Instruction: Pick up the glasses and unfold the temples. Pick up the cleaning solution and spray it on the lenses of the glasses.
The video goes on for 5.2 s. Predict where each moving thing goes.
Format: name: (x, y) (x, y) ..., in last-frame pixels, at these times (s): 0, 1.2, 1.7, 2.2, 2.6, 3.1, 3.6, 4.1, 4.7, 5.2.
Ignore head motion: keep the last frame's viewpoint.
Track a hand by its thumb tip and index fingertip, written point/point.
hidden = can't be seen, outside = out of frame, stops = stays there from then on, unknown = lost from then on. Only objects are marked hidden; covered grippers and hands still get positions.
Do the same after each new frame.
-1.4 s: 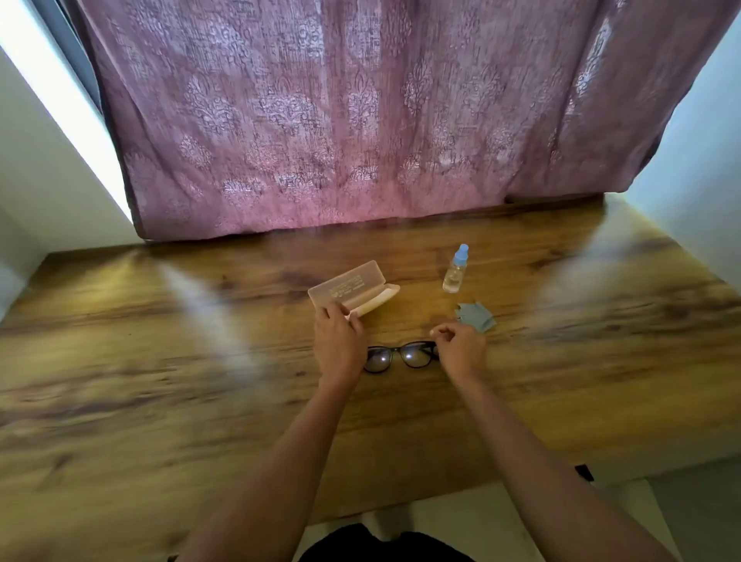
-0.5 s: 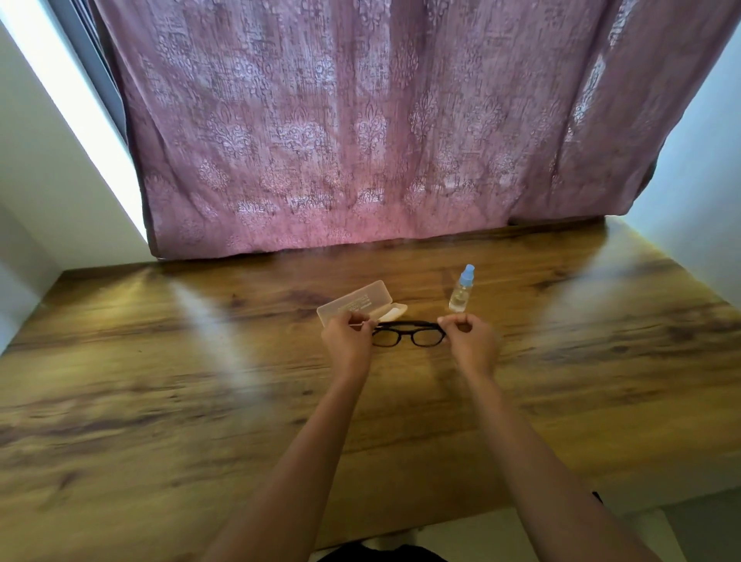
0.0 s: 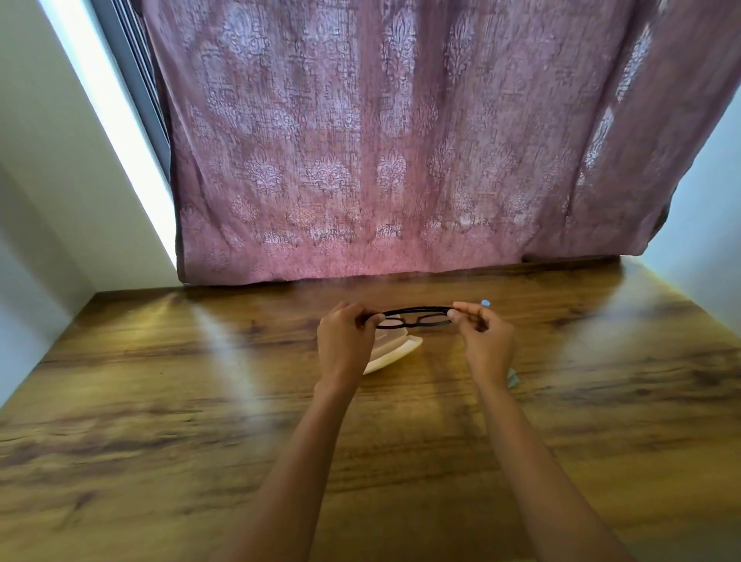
black-framed glasses: (411, 317) (414, 326) (421, 335) (430, 324) (432, 296) (424, 295) (422, 300) (432, 309) (440, 302) (429, 299)
small spray bottle with blue top: (484, 311) (484, 311) (484, 311) (484, 311) (484, 311) (490, 320) (507, 316) (479, 330) (471, 343) (507, 320)
left hand: (378, 313)/(378, 313) (369, 300)/(365, 305) (382, 338)/(378, 336) (389, 327)/(392, 340) (392, 307)/(401, 326) (385, 303)/(393, 320) (381, 308)/(392, 326) (394, 307)/(404, 328) (392, 306)/(404, 326) (382, 304)/(395, 323)
right hand: (452, 311)/(455, 304) (460, 300)/(458, 309) (455, 305)/(456, 315) (470, 296)/(467, 311) (493, 325)/(497, 317) (469, 326)/(478, 317) (467, 315)/(472, 308) (437, 329)/(439, 286) (427, 341)/(423, 300) (455, 314)/(465, 270)

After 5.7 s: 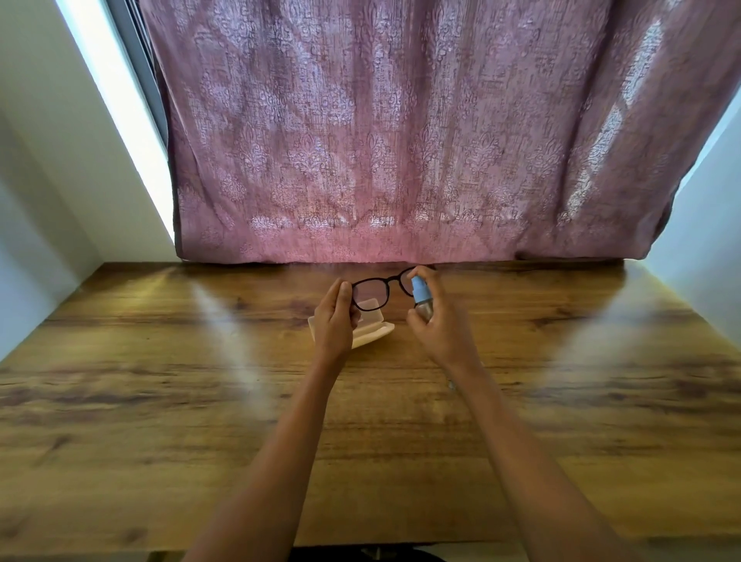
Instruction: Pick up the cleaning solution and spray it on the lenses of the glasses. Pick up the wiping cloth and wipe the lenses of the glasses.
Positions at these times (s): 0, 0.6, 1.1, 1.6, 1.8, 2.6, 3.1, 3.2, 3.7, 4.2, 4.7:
black-framed glasses: (391, 283) (390, 282) (394, 273) (398, 272) (398, 275) (399, 287) (398, 290) (401, 291) (411, 292) (414, 294) (418, 298)
small spray bottle with blue top: (424, 301) (427, 295) (458, 291) (452, 299) (452, 302) (456, 316) stops
grey-green wiping cloth: (452, 384) (452, 384) (452, 384) (452, 384) (452, 384) (457, 366) (445, 348) (449, 330) (376, 303) (385, 313) (403, 316)
left hand: (345, 284)/(356, 303) (345, 284)/(355, 302) (352, 278)/(362, 295) (358, 277)/(366, 292) (357, 278)/(366, 293) (357, 290)/(366, 307) (353, 294)/(364, 314) (356, 294)/(367, 314) (365, 297)/(380, 312) (371, 295)/(380, 316) (375, 298)/(383, 318)
right hand: (411, 306)/(413, 268) (409, 296)/(420, 262) (446, 295)/(456, 287) (453, 311)/(462, 299) (452, 314)/(465, 302) (463, 369)/(461, 348) (448, 342)/(452, 343) (448, 321)/(454, 323) (377, 320)/(379, 304) (385, 321)/(385, 307) (400, 318)/(401, 308)

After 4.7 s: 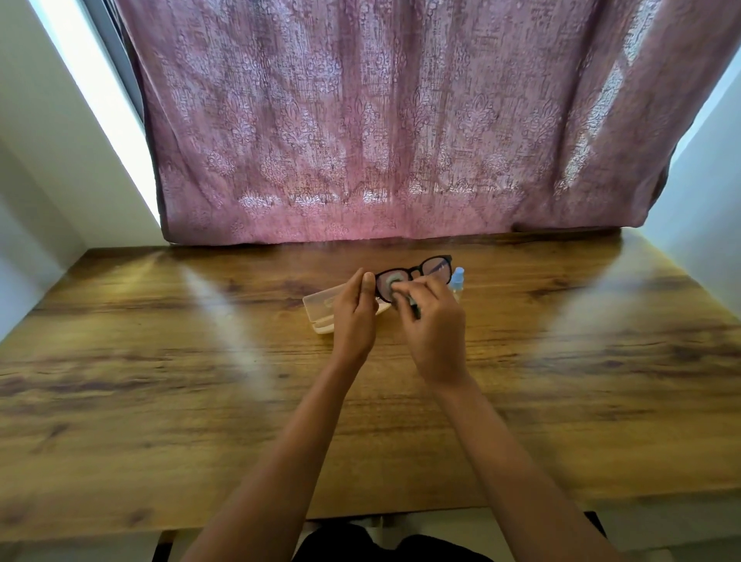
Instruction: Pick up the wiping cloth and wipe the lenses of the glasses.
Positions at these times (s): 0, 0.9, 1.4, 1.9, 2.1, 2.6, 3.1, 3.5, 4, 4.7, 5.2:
grey-green wiping cloth: (399, 290) (405, 279) (416, 277) (416, 282) (387, 297) (386, 300) (383, 297) (387, 290) (386, 291) (401, 296) (403, 295)
right hand: (396, 293)/(396, 283) (409, 290)/(408, 266) (412, 285)/(415, 265) (408, 289)/(415, 275) (382, 309)/(384, 286) (381, 313)/(381, 289) (380, 310)/(380, 289) (384, 299)/(385, 277) (380, 298)/(383, 279) (398, 305)/(399, 286) (397, 299)/(399, 283)

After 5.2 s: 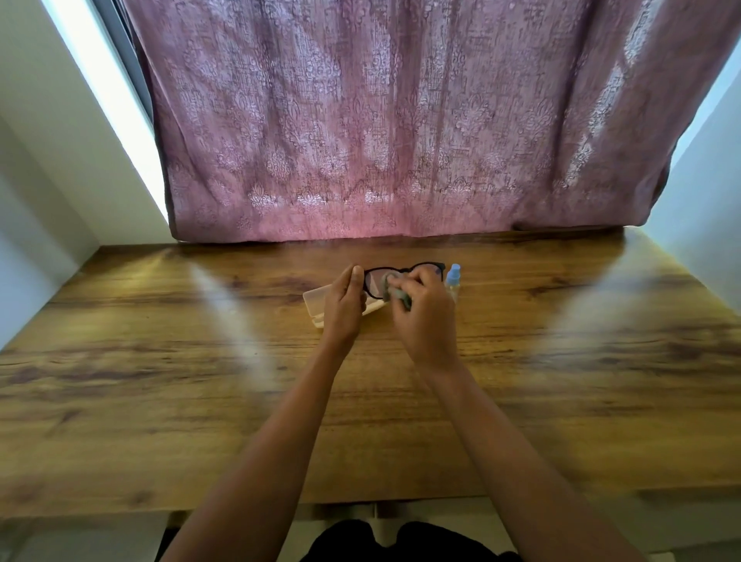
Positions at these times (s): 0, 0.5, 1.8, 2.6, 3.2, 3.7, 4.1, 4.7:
black-framed glasses: (404, 273) (401, 275) (385, 268) (381, 275) (375, 276) (372, 277) (378, 278) (378, 281)
grey-green wiping cloth: (396, 289) (400, 288) (429, 269) (395, 282) (404, 288) (410, 286) (398, 287) (422, 288)
left hand: (359, 267)/(366, 288) (357, 268)/(365, 288) (337, 259)/(346, 280) (335, 262)/(344, 284) (327, 265)/(338, 288) (326, 265)/(334, 288) (331, 264)/(340, 288) (331, 268)/(340, 291)
right hand: (390, 293)/(393, 277) (396, 294)/(399, 277) (422, 271)/(428, 250) (398, 297)/(394, 268) (408, 301)/(404, 276) (416, 302)/(409, 278) (400, 302)/(396, 277) (426, 298)/(423, 273)

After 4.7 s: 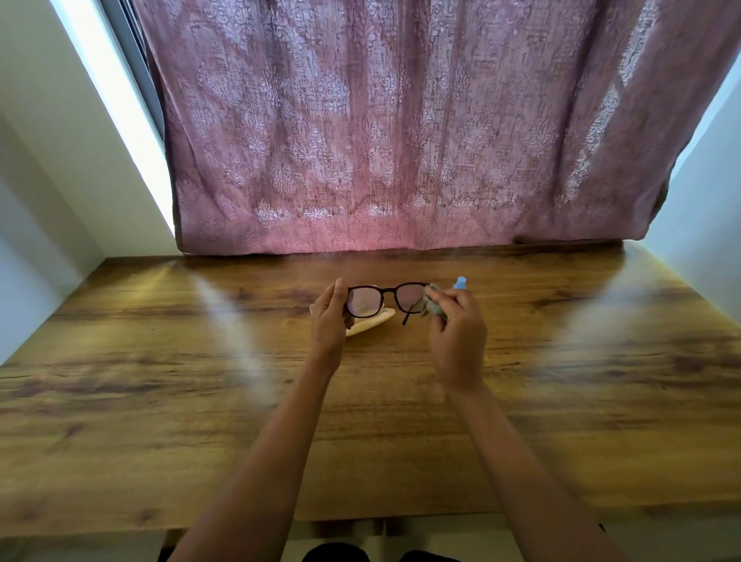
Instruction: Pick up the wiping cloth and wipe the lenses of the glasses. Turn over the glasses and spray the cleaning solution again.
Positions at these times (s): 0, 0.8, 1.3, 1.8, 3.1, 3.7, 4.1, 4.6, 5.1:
black-framed glasses: (388, 294) (391, 292) (389, 292) (387, 291) (360, 290) (348, 286) (357, 286) (364, 293) (365, 287)
grey-green wiping cloth: (433, 301) (410, 301) (419, 305) (429, 301) (449, 347) (448, 362) stops
left hand: (341, 281)/(350, 304) (342, 274)/(352, 301) (341, 276)/(350, 303) (338, 276)/(350, 302) (315, 277)/(329, 301) (314, 277)/(321, 298) (328, 267)/(342, 267) (361, 284)/(357, 270) (343, 280)/(345, 271)
right hand: (435, 311)/(433, 286) (413, 313)/(408, 289) (416, 315)/(416, 292) (429, 311)/(426, 290) (447, 348)/(449, 332) (437, 307)/(423, 298) (442, 285)/(423, 290) (437, 286)/(423, 284) (426, 282)/(425, 275)

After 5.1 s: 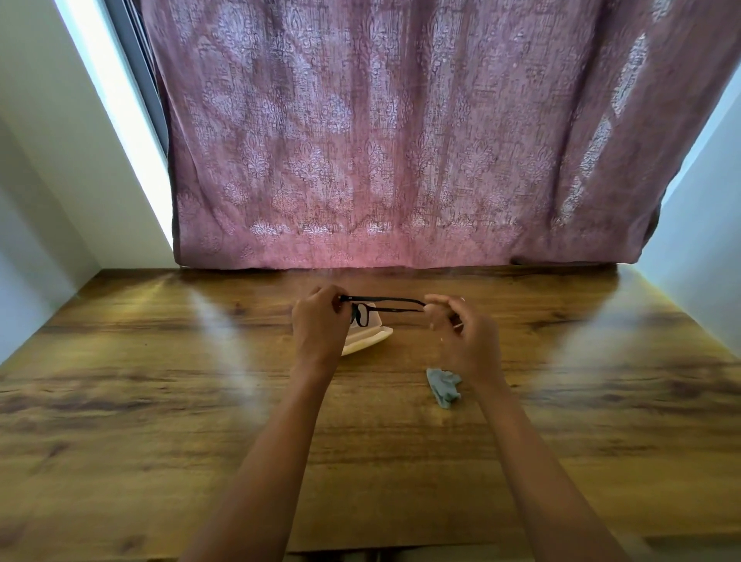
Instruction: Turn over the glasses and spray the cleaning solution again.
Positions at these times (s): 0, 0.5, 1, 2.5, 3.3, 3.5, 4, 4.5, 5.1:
black-framed glasses: (365, 307) (350, 282) (350, 278) (397, 299) (403, 302) (403, 303) (399, 303) stops
small spray bottle with blue top: (455, 321) (455, 321) (447, 294) (401, 324) (400, 336) (395, 333) (428, 325) (432, 325) (446, 321)
left hand: (343, 300)/(345, 290) (320, 280)/(316, 275) (317, 279)/(314, 275) (358, 304)/(355, 306) (363, 306)/(362, 303) stops
right hand: (427, 304)/(425, 297) (465, 316)/(470, 310) (452, 315)/(467, 303) (385, 320)/(393, 286) (382, 329)/(380, 304) (377, 327)/(374, 301) (414, 319)/(415, 293) (407, 316)/(415, 294) (438, 323)/(432, 290)

